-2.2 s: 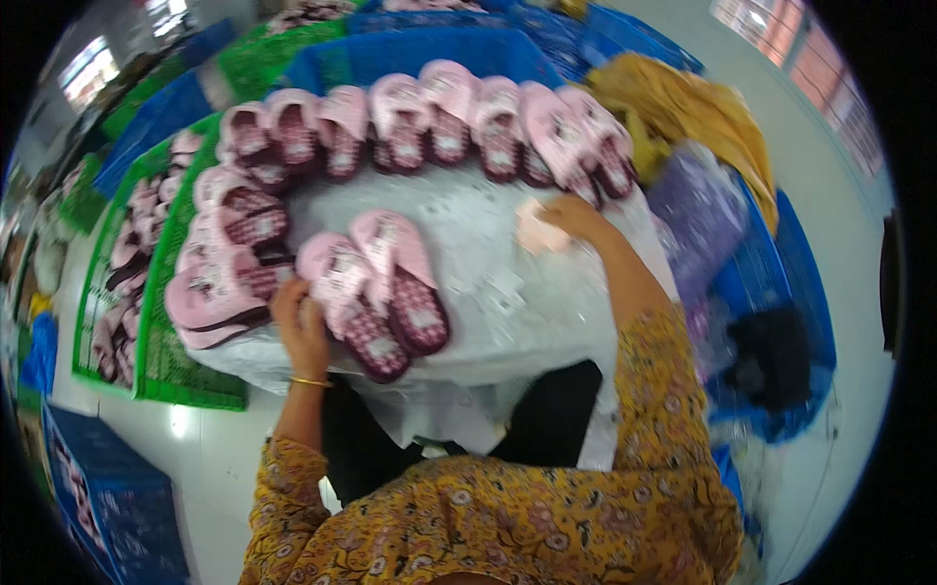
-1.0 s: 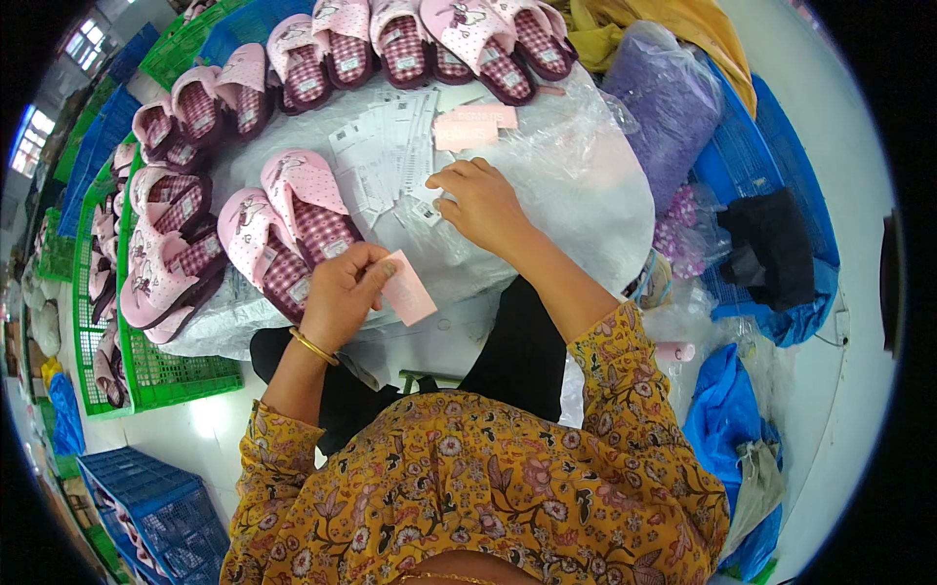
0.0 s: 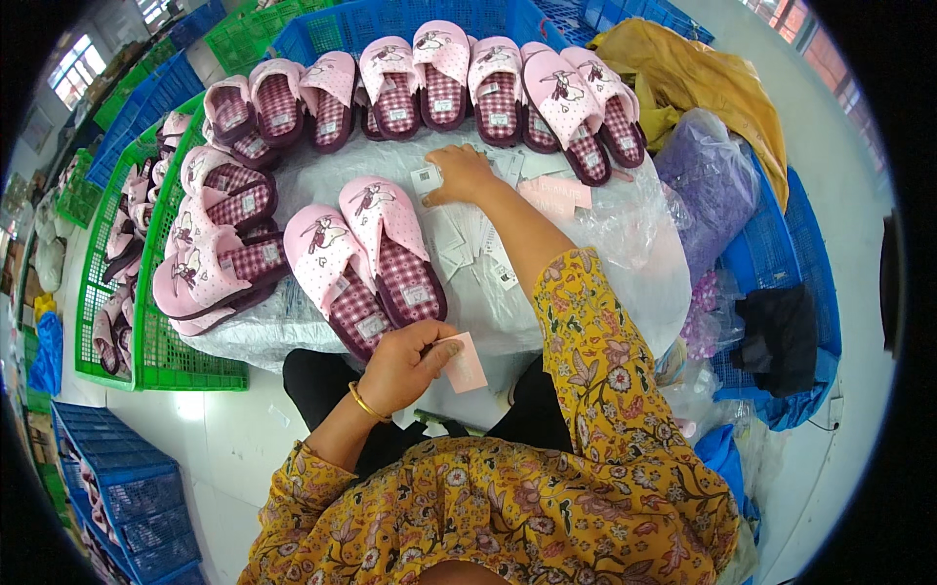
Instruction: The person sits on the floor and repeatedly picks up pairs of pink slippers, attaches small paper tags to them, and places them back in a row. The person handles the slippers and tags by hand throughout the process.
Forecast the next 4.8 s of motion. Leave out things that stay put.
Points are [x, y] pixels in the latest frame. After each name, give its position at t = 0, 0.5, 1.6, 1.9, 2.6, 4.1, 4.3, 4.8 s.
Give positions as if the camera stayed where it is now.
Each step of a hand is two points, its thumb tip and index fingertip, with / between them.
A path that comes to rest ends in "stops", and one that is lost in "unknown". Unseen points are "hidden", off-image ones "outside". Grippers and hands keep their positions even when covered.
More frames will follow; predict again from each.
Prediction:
pink paper tag: [463, 363] [465, 362] [510, 327] [502, 352] [485, 363] [566, 237] [610, 209] [612, 241]
long white printed tag: [444, 181] [451, 213] [504, 233] [499, 296] [506, 319] [543, 248] [584, 225] [587, 250]
left hand: [455, 347]/[455, 343] [456, 347]/[457, 342] [487, 312]/[490, 306] [483, 342]/[488, 335] [483, 345]/[480, 333] [544, 202]/[537, 209] [596, 190]/[594, 196] [604, 216]/[593, 218]
right hand: [427, 204]/[429, 161] [434, 172]/[431, 159] [517, 201]/[520, 181] [497, 315]/[493, 275] [501, 317]/[501, 305] [554, 273]/[555, 262] [552, 275]/[550, 269] [484, 413]/[479, 406]

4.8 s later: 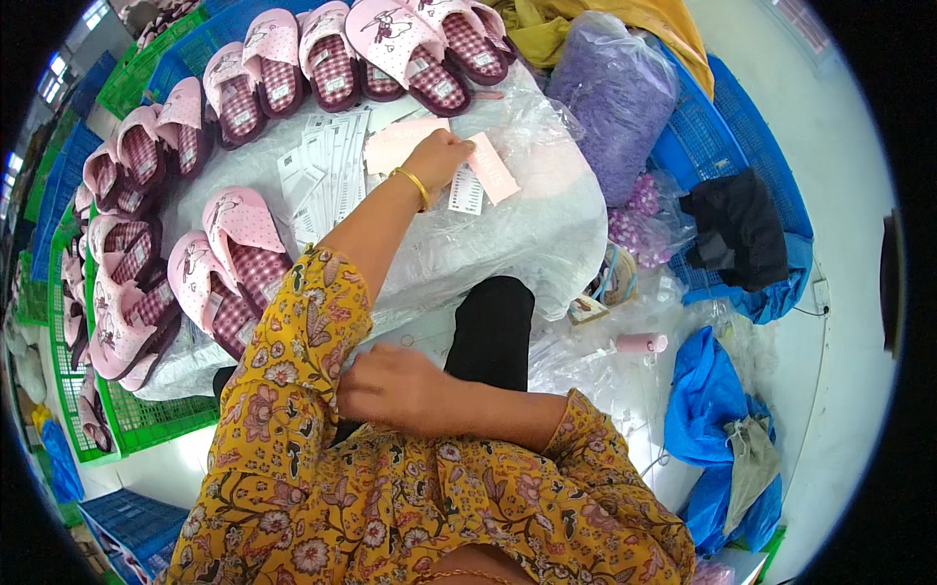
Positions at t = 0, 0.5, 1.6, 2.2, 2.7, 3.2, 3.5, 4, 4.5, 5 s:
pink paper tag: [492, 168] [459, 256] [415, 265] [430, 269] [414, 306] [416, 317] [409, 337] hidden hidden hidden
long white printed tag: [467, 186] [437, 279] [400, 285] [419, 292] [414, 298] [420, 309] stops
thin tag string: hidden [468, 307] [456, 331] [458, 325] [441, 322] hidden hidden hidden hidden hidden
left hand: [473, 144]/[465, 150] [440, 246]/[430, 242] [373, 251]/[362, 252] [387, 269]/[378, 265] [397, 293]/[400, 284] [407, 311]/[414, 301] [411, 320]/[420, 307] [417, 328]/[418, 322] [404, 318]/[401, 309] [313, 185]/[302, 169]
right hand: [368, 394]/[358, 388] [470, 260]/[486, 222] [453, 303]/[454, 284] [466, 293]/[464, 284] [446, 313]/[446, 302] [442, 309]/[442, 296] [439, 311]/[441, 299] [438, 337]/[440, 324] [424, 324]/[424, 306] [428, 316]/[425, 297]

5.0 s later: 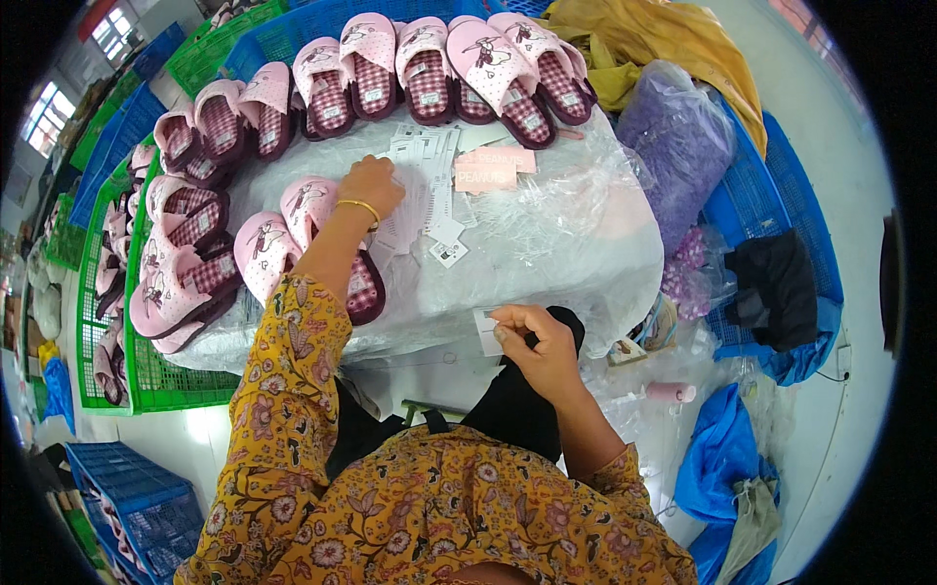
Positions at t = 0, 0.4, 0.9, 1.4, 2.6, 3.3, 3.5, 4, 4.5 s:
long white printed tag: [488, 332] [484, 336] [455, 349] [457, 340] [442, 357] [469, 372] [474, 367] [460, 364] [444, 361]
translucent white label: [398, 190] [388, 189] [409, 210] [450, 261] [430, 338] [466, 376] [468, 375] hidden hidden
small white tag: hidden hidden hidden hidden hidden [443, 233] [445, 229] [436, 211] [457, 274]
left hand: [394, 190]/[384, 173] [400, 166]/[391, 161] [402, 186]/[398, 182] [433, 252]/[430, 246] [448, 293]/[443, 290] [431, 242]/[434, 219] [435, 235]/[441, 211] [429, 219]/[423, 211] [425, 263]/[440, 261]
right hand: [497, 333]/[497, 314] [493, 328]/[491, 311] [467, 279]/[472, 250] [452, 260]/[461, 235] [468, 332]/[471, 317] [477, 332]/[475, 325] [481, 334]/[479, 327] [482, 333]/[485, 325] [464, 308]/[482, 269]

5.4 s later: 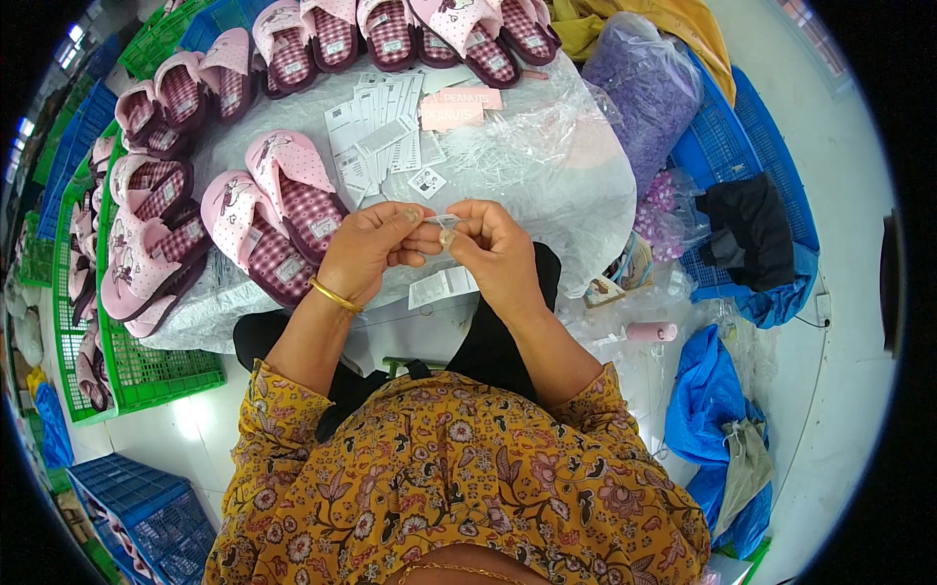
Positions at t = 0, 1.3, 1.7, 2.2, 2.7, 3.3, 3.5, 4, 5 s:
long white printed tag: [442, 287] [425, 307] [411, 326] [356, 329] [389, 320] [403, 321] [405, 326] [405, 332] [404, 313]
translucent white label: hidden hidden hidden [358, 335] [379, 324] hidden hidden hidden hidden
small white tag: [444, 221] hidden hidden [372, 309] [403, 320] hidden hidden hidden hidden
thin tag string: hidden hidden hidden [378, 286] [399, 292] [373, 205] [367, 185] [360, 197] [361, 194]
pink slipper with plaid insole: [256, 238] [256, 238] [256, 238] [262, 240] [299, 219] [320, 220] stops
pink slipper with plaid insole: [299, 196] [299, 196] [299, 196] [299, 196] [347, 179] [366, 181] [363, 183] stops
left hand: [411, 211]/[428, 215] [411, 268]/[408, 264] [319, 256]/[318, 249] [262, 216]/[290, 186] [306, 177]/[318, 149] [354, 192]/[360, 177] [344, 190]/[346, 187] [347, 200]/[353, 191] [348, 198]/[354, 191]
right hand: [446, 236]/[451, 215] [421, 280]/[421, 275] [421, 304]/[423, 294] [383, 292]/[383, 282] [404, 281]/[402, 270] [379, 188]/[380, 185] [374, 196]/[379, 185] [369, 215]/[370, 193] [366, 207]/[375, 189]

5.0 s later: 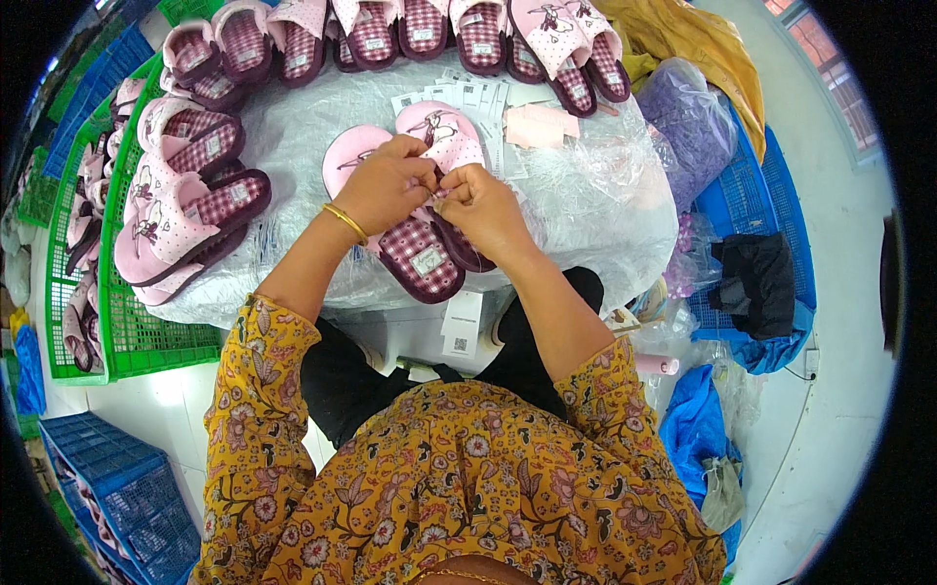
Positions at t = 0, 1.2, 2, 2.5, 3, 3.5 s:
long white printed tag: [463, 323] [460, 282] [473, 275] [467, 270] [456, 304] [444, 295]
left hand: [423, 197]/[430, 191] [399, 217]/[415, 195] [398, 221]/[420, 197] [413, 209]/[419, 201] [396, 192]/[403, 185] [388, 174]/[383, 174]
right hand: [441, 210]/[451, 193] [432, 219]/[435, 196] [444, 219]/[446, 200] [436, 215]/[444, 194] [490, 281]/[488, 246] [489, 296]/[492, 267]

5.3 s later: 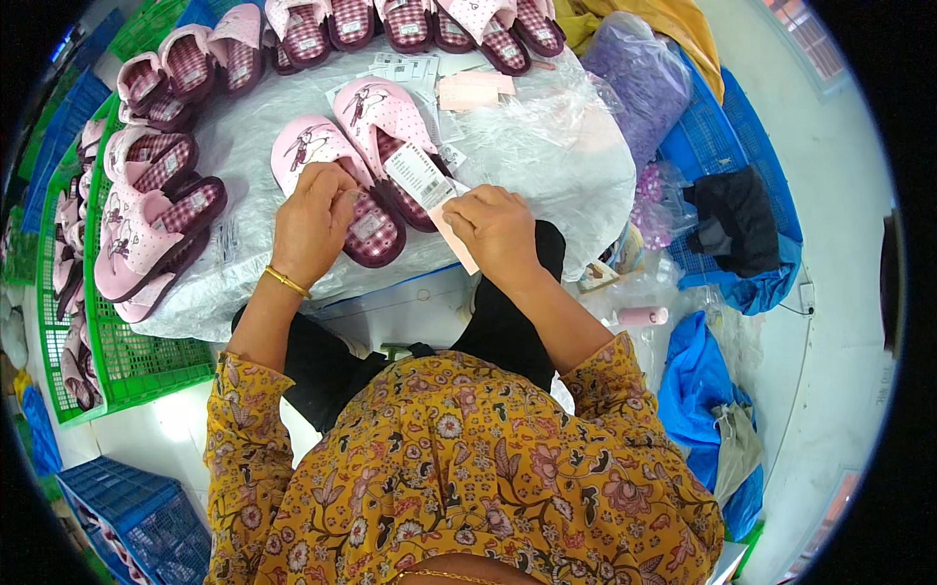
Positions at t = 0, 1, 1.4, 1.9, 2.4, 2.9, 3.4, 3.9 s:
pink paper tag: [460, 238] [397, 232] [395, 238] [396, 248] [391, 251] [377, 243] [365, 244] [365, 250]
long white printed tag: [420, 175] hidden hidden hidden [410, 197] [423, 205] [419, 217] [400, 238]
translucent white label: [417, 174] hidden hidden [393, 163] [397, 165] [384, 174] [382, 183] [389, 171]
left hand: [349, 193]/[346, 188] [366, 184]/[374, 177] [370, 192]/[370, 185] [371, 197]/[371, 191] [365, 198]/[370, 187] [394, 270]/[358, 222] [376, 264]/[353, 224] [368, 257]/[360, 227]
right hand: [451, 219]/[453, 211] [391, 181]/[395, 174] [392, 184]/[391, 174] [390, 194]/[390, 186] [395, 187]/[402, 181] [441, 197]/[423, 150] [430, 203]/[429, 165] [443, 222]/[433, 199]

